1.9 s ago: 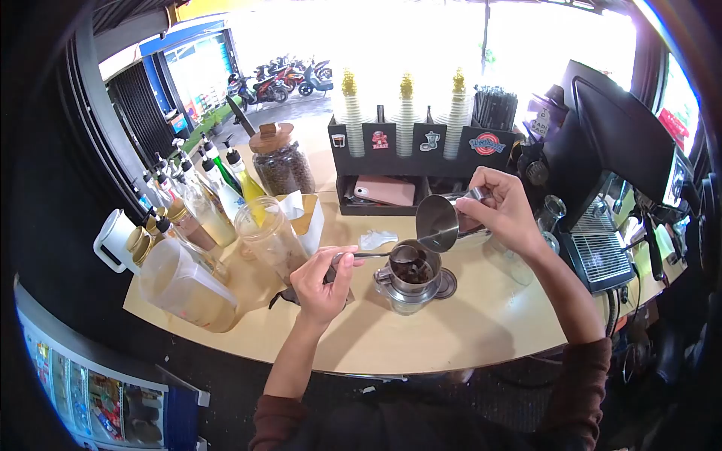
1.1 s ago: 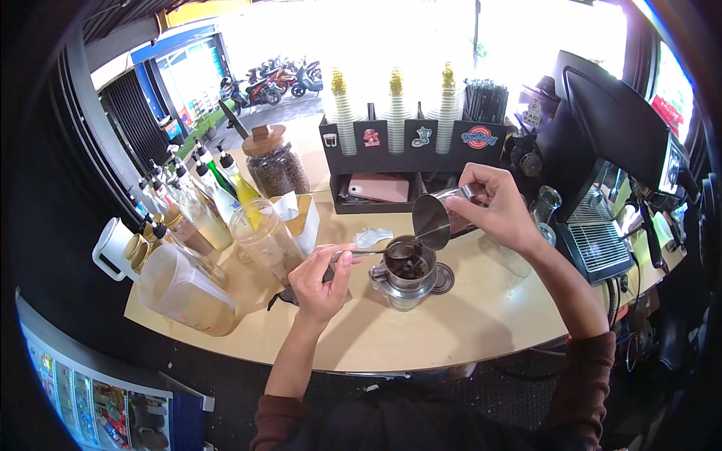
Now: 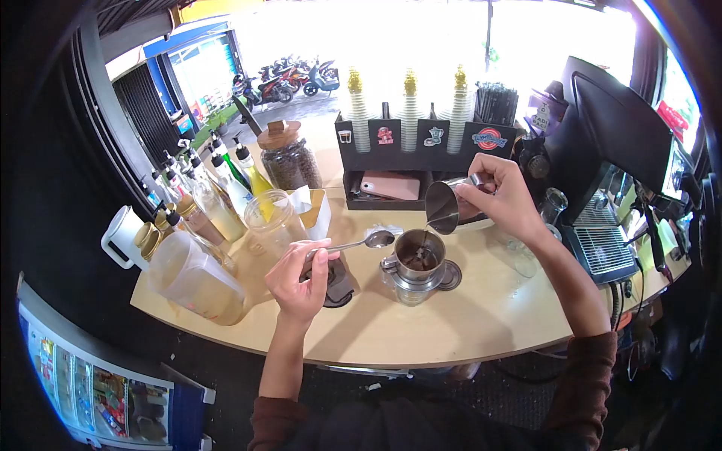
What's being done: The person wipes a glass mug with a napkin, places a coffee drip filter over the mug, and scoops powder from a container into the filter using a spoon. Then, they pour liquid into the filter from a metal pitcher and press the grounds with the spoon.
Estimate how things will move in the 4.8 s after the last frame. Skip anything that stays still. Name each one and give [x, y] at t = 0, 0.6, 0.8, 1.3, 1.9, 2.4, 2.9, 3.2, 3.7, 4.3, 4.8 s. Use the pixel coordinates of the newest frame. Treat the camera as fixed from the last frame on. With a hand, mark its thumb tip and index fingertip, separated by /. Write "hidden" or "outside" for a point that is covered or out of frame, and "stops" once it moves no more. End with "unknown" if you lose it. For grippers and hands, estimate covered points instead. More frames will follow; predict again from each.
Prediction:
stainless steel pitcher: [452, 204] [445, 208] [454, 209] [455, 206] [459, 206] [481, 212] [470, 221] [460, 217] [451, 213] [453, 208] [496, 240]
metal spoon: [353, 245] [347, 257] [350, 258] [349, 262] [347, 261] [363, 256] [365, 251] [359, 251] [357, 252] [353, 255] [364, 257]
left hand: [320, 248]/[323, 242] [314, 261]/[317, 255] [316, 262]/[319, 256] [314, 265]/[317, 259] [313, 264]/[316, 258] [329, 257]/[334, 252] [330, 259]/[330, 252] [325, 258]/[325, 251] [320, 260]/[321, 253] [317, 264]/[318, 257] [335, 264]/[336, 257]
right hand: [461, 187]/[476, 189] [451, 193]/[469, 194] [460, 194]/[480, 194] [460, 190]/[480, 190] [465, 190]/[485, 191] [493, 193]/[513, 199] [479, 204]/[498, 207] [469, 200]/[485, 202] [460, 198]/[477, 200] [463, 191]/[478, 193] [515, 223]/[522, 228]

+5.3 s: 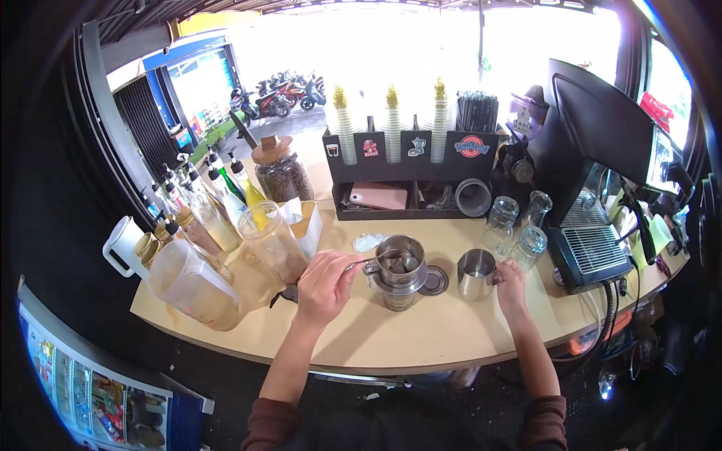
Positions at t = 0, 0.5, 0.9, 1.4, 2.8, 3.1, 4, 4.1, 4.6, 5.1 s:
stainless steel pitcher: [476, 274] [465, 288] stops
metal spoon: [365, 260] [420, 276] [412, 267] [415, 260] [421, 267] [423, 264] [421, 257] [421, 260] [419, 249] [416, 241]
metal coffee drip filter: [399, 265] [399, 265] [398, 260] [400, 251] [389, 247] [392, 246] [398, 244] [398, 243] [395, 242] [390, 243]
left hand: [357, 263]/[355, 257] [415, 288]/[424, 275] [409, 278]/[388, 233] [415, 278]/[392, 232] [389, 278]/[388, 222] [391, 275]/[392, 218] [395, 273]/[397, 217] [395, 272]/[398, 216] [400, 273]/[390, 217] [410, 266]/[374, 225]
right hand: [498, 262]/[504, 273] [429, 295]/[424, 262] [422, 276]/[418, 261] [413, 280]/[412, 266] [429, 277]/[420, 269] [433, 273]/[421, 263] [426, 267]/[420, 259] [423, 269]/[423, 260] [417, 260]/[417, 255] [414, 246]/[408, 244]

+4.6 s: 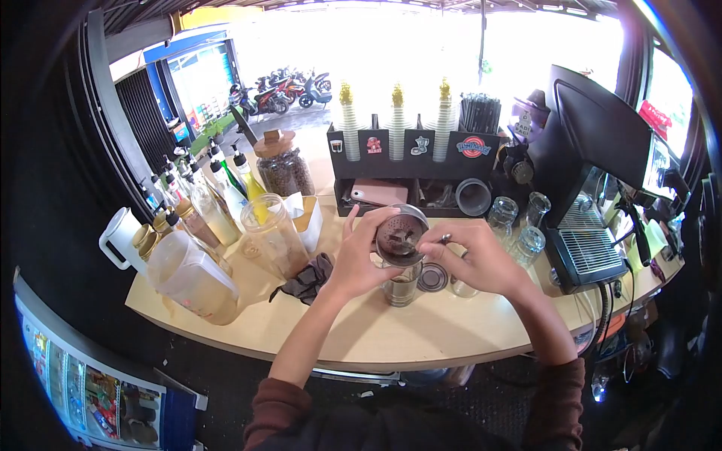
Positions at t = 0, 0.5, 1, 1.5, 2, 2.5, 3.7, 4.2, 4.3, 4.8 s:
stainless steel pitcher: [464, 284] [464, 284] [464, 284] [464, 284] [464, 284] [464, 284] [464, 284] [469, 272] [471, 272] [469, 245]
metal spoon: [426, 242] [423, 235] [426, 235] [420, 235] [413, 241] [436, 226] [425, 244] [375, 242] [375, 243] [355, 238]
metal coffee drip filter: [400, 237] [396, 237] [398, 239] [398, 239] [400, 241] [397, 243] [402, 257] stops
left hand: [404, 267]/[397, 212] [414, 260]/[381, 219] [404, 268]/[393, 215] [397, 270]/[401, 214] [404, 273]/[408, 219] [405, 266]/[391, 217] [416, 255]/[413, 248] [388, 244]/[386, 244] [384, 242]/[384, 241] [353, 238]/[355, 237]
right hand: [425, 253]/[424, 249] [421, 240]/[416, 238] [428, 240]/[424, 239] [420, 241]/[424, 237] [410, 248]/[412, 238] [450, 209]/[439, 222] [431, 254]/[424, 245] [495, 275]/[493, 273] [496, 273]/[494, 276] [494, 238]/[502, 237]

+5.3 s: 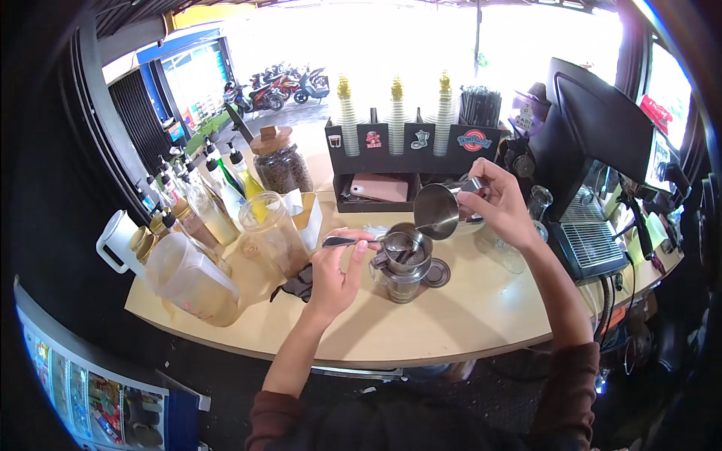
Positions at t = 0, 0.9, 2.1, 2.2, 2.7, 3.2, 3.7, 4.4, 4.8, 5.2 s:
stainless steel pitcher: [444, 210] [438, 206] [444, 205] [445, 204] [432, 197] [422, 197] [474, 213] [482, 271] stops
metal spoon: [368, 241] [375, 239] [347, 232] [346, 232] [338, 238] [337, 241] [371, 258] [439, 285] [442, 290] [449, 291]
left hand: [363, 242]/[367, 240] [371, 239]/[375, 238] [342, 233]/[348, 228] [342, 233]/[347, 228] [331, 239]/[338, 232] [330, 244]/[337, 237] [368, 263]/[371, 256] [445, 299]/[444, 290] [443, 298]/[444, 288] [453, 303]/[453, 289]
right hand: [459, 196]/[477, 192] [446, 196]/[458, 189] [455, 194]/[466, 186] [455, 194]/[466, 185] [443, 185]/[454, 177] [432, 185]/[444, 176] [495, 199]/[503, 200] [503, 261]/[508, 265] [501, 261]/[502, 265] [504, 264]/[503, 258]

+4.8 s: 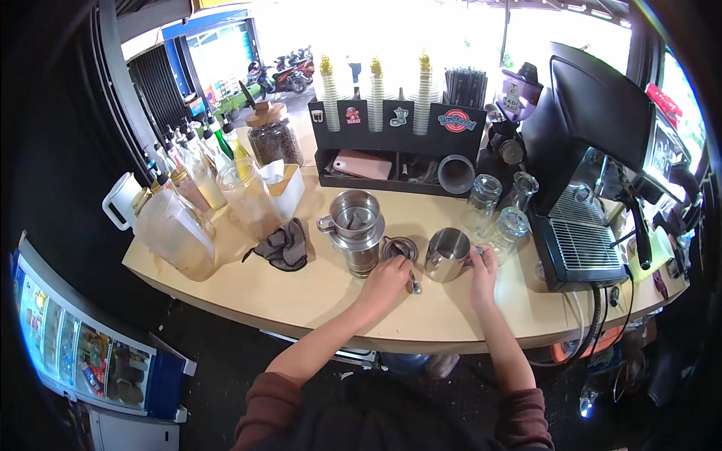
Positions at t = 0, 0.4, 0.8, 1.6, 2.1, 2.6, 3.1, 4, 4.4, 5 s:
clear plastic powder container: [250, 200] [250, 200] [250, 200] [244, 224] [254, 250] [252, 252] [251, 255] [250, 251] [249, 250] [255, 249]
white plastic spoon: hidden hidden hidden [229, 234] hidden hidden hidden hidden [223, 265] [221, 262]
dark gray cloth: [281, 246] [281, 246] [281, 246] [316, 206] [322, 206] stops
left hand: [404, 278]/[406, 268] [407, 282]/[409, 268] [278, 241]/[245, 222] [253, 244]/[218, 215] [265, 266]/[223, 233] [262, 271]/[223, 231] [263, 271]/[220, 236] [260, 263]/[220, 236] stops
right hand: [472, 248]/[473, 252] [473, 251]/[474, 245] [453, 246]/[461, 232] [294, 224]/[297, 214] [228, 260]/[239, 256] [237, 262]/[244, 255] [243, 262]/[239, 242] [230, 276]/[230, 268] [234, 274]/[232, 268] [234, 263]/[233, 259]

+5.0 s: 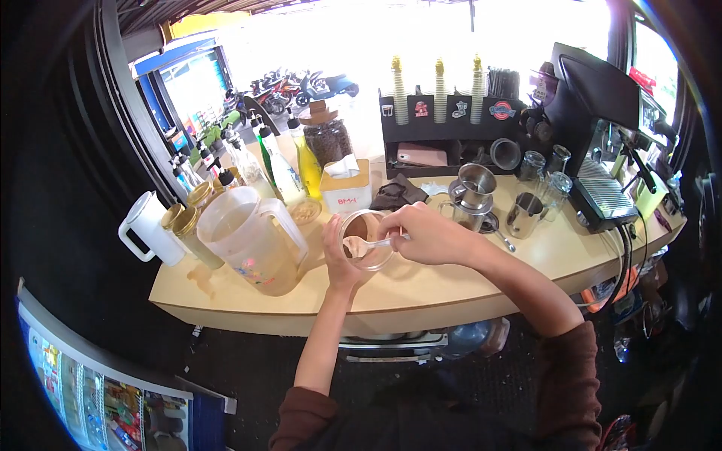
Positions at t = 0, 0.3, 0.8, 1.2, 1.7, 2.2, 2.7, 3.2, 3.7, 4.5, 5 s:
clear plastic powder container: [364, 239] [363, 239] [364, 218] [379, 195] [369, 197] stops
white plastic spoon: [372, 244] [374, 245] [417, 196] [494, 153] [512, 167] [507, 163] [501, 162] [502, 161] [501, 162] [510, 171] [504, 180]
left hand: [378, 248]/[335, 221] [377, 247]/[334, 221] [390, 243]/[346, 211] [411, 218]/[367, 194] [400, 218]/[358, 198] unknown
right hand: [398, 237]/[385, 238] [405, 235]/[392, 240] [443, 199]/[434, 197] [514, 160]/[504, 156] [527, 172]/[520, 163] [522, 168]/[515, 160] [515, 168]/[508, 159] [516, 169]/[508, 159] [515, 169]/[507, 160] [525, 179]/[517, 167] [526, 190]/[517, 178]

